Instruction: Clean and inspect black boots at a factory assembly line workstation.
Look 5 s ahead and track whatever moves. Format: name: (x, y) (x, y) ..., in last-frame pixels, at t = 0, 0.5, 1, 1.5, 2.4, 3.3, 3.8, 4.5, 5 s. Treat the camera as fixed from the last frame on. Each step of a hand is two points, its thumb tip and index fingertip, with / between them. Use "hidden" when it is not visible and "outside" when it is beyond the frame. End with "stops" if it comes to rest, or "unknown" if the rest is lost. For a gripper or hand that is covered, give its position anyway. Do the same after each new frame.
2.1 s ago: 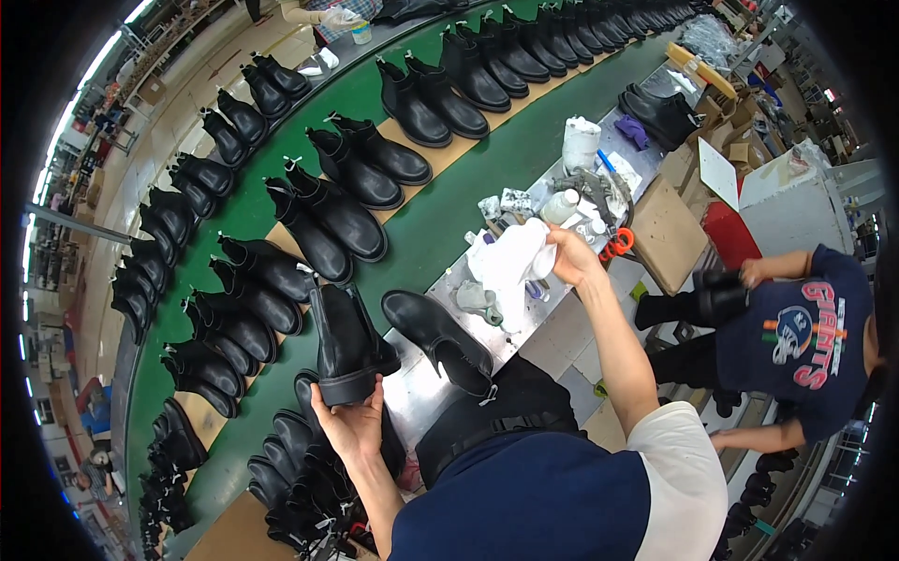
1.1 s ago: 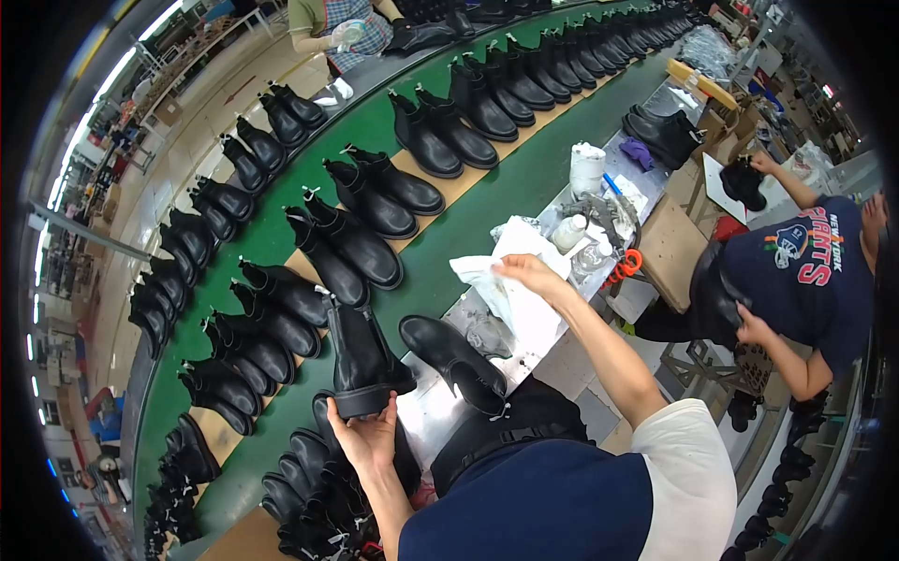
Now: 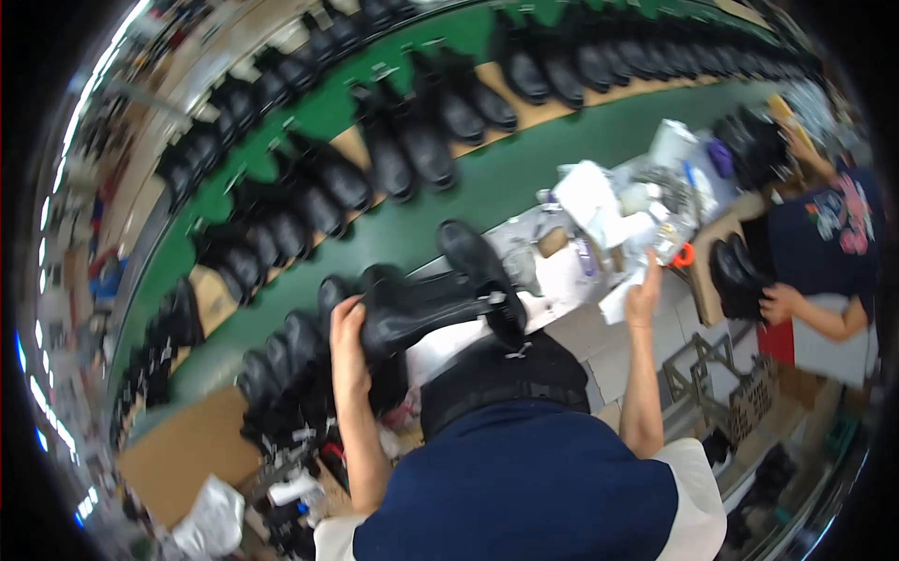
black ankle boot: (421, 309) (424, 342) (413, 351) (414, 348) stops
small white wiping cloth: (622, 296) (632, 263) (488, 376) (490, 385) (490, 381) (491, 384) (490, 374) stops
left hand: (358, 309)/(364, 298) (384, 329)/(385, 320) (410, 329)/(400, 321) (413, 329)/(405, 318) (417, 329)/(411, 319) (418, 327)/(414, 322) stops
right hand: (642, 286)/(649, 251) (620, 227)/(614, 190) (463, 368)/(458, 356) (465, 366)/(469, 354) (462, 362)/(475, 355) (468, 361)/(477, 355) (466, 356)/(475, 351) stops

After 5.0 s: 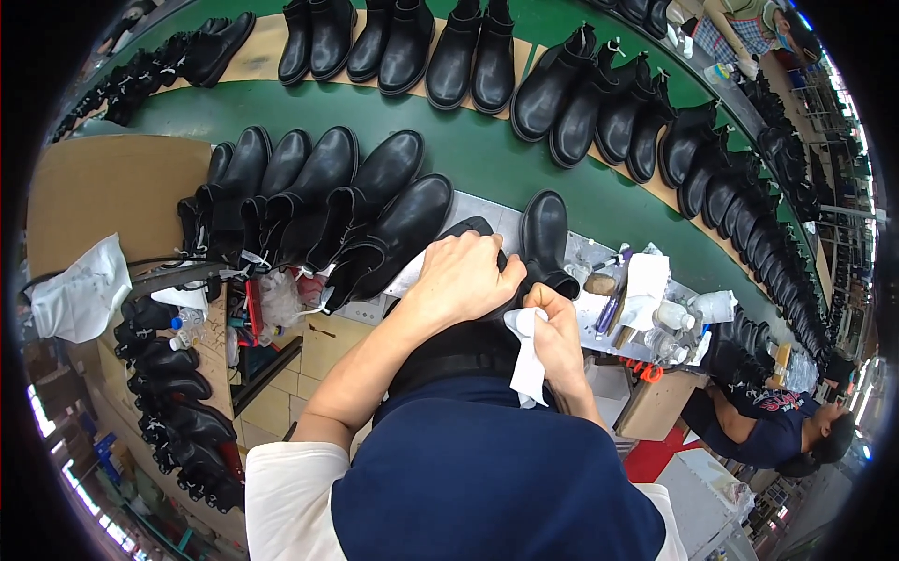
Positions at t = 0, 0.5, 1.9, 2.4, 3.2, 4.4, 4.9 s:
right hand: (515, 318)/(530, 323) (513, 320)/(533, 323) (512, 310)/(523, 314) (510, 304)/(517, 313) (509, 300)/(522, 310) (514, 317)/(525, 323) (514, 315)/(524, 323)

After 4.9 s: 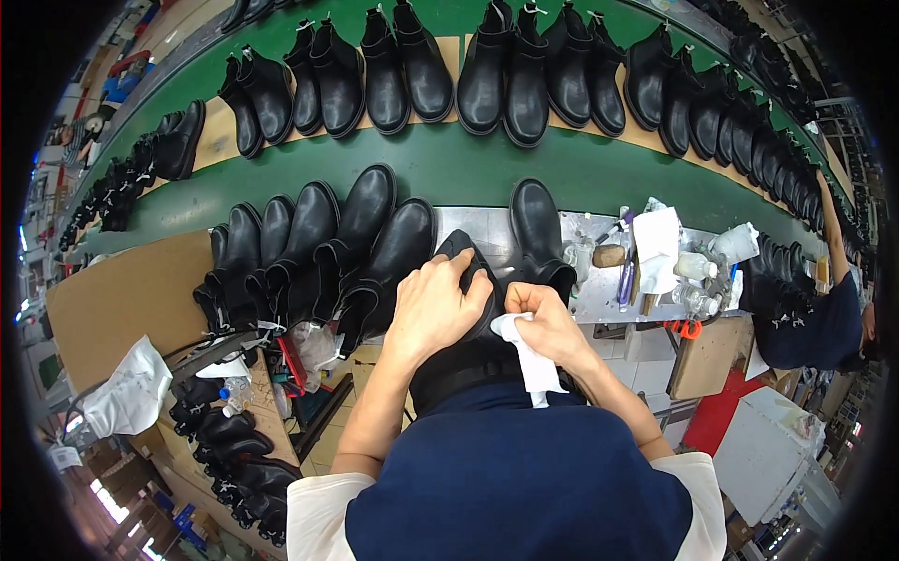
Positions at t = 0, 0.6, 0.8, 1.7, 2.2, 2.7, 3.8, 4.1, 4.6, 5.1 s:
black ankle boot: (472, 292) (473, 291) (473, 291) (474, 291) (475, 291) (476, 290) (489, 297) (504, 316) (511, 311) (501, 309)
small white wiping cloth: (531, 355) (531, 342) (533, 356) (536, 355) (537, 345) (538, 343) (551, 330) (686, 335) (630, 334) (673, 317)
right hand: (509, 319)/(520, 324) (508, 303)/(518, 319) (506, 314)/(517, 328) (508, 322)/(520, 325) (507, 313)/(520, 317) (506, 310)/(522, 316) (535, 283)/(538, 292) (708, 321)/(714, 315) (651, 336)/(673, 321) (693, 297)/(698, 277)

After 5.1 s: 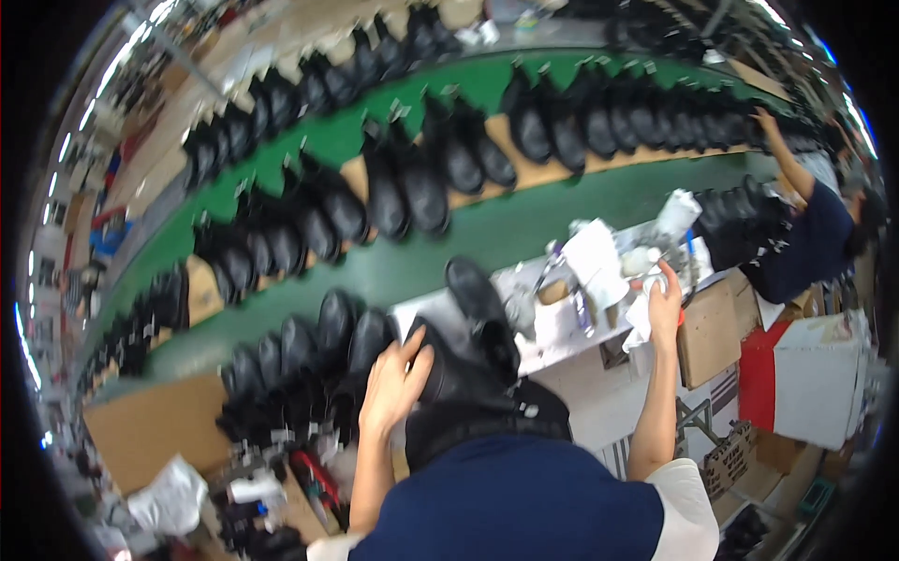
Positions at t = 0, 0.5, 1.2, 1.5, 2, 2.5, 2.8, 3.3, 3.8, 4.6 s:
black ankle boot: (452, 372) (430, 364) (430, 363) (432, 363) (431, 361) (430, 361) (431, 360) (431, 361) (435, 368) (436, 379)
small white wiping cloth: (639, 316) (501, 405) (495, 411) stops
right hand: (649, 288)/(647, 267) (472, 386)/(470, 379) (469, 385)/(473, 382) (471, 379)/(474, 375) (470, 386)/(475, 383) (472, 387)/(477, 381) (471, 386)/(475, 381) (471, 384)/(478, 380) (469, 377)/(475, 376) (463, 386)/(468, 379)

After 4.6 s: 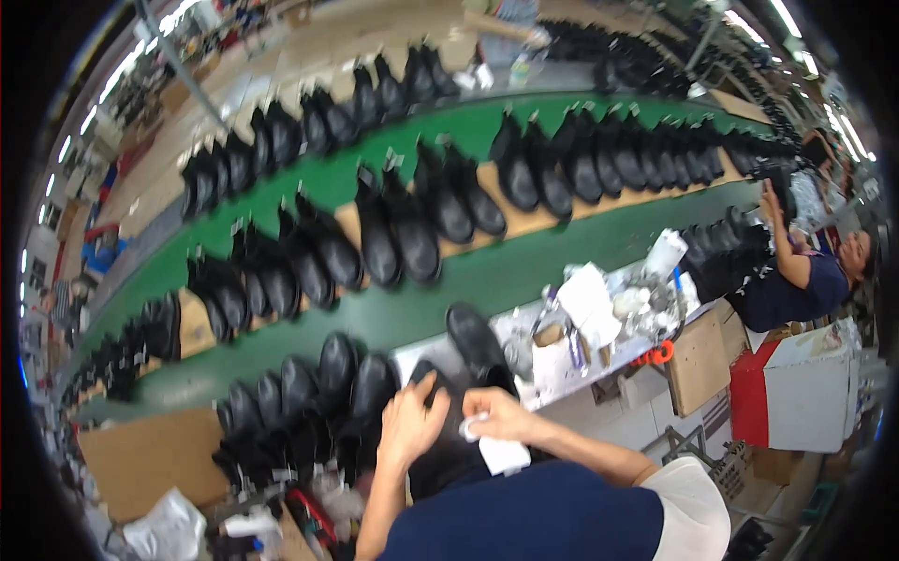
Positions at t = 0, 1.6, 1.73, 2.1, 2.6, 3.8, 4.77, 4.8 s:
black ankle boot: (442, 421) (437, 401) (437, 400) (439, 401) (437, 401) (445, 411) stops

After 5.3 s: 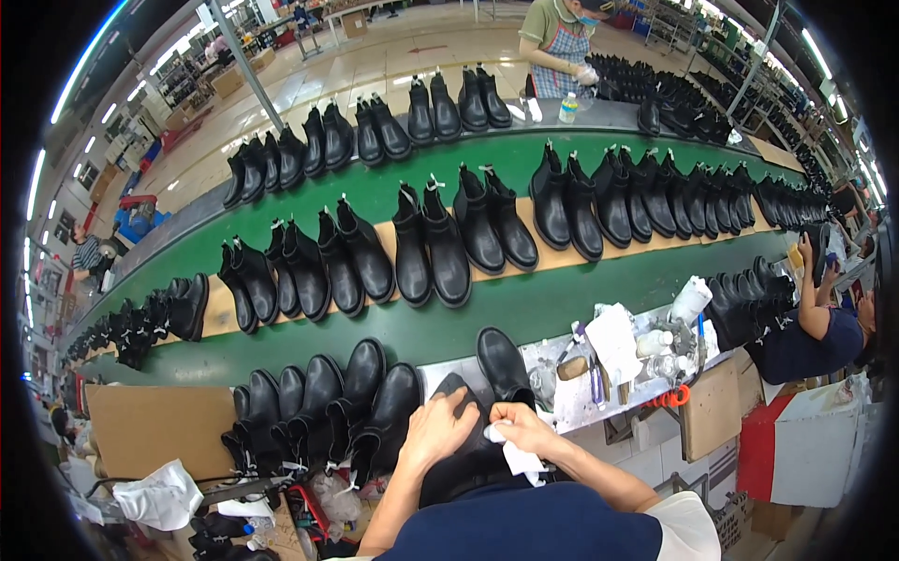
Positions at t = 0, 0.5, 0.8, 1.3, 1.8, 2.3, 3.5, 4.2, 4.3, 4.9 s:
black ankle boot: (462, 429) (464, 414) (464, 417) (463, 416) (463, 416) (463, 416) (463, 407) stops
right hand: (493, 430)/(497, 432) (495, 423)/(500, 427) (497, 434)/(501, 434) (497, 428)/(503, 430) (499, 430)/(504, 433) (498, 430)/(504, 433) (503, 444)/(512, 439) stops

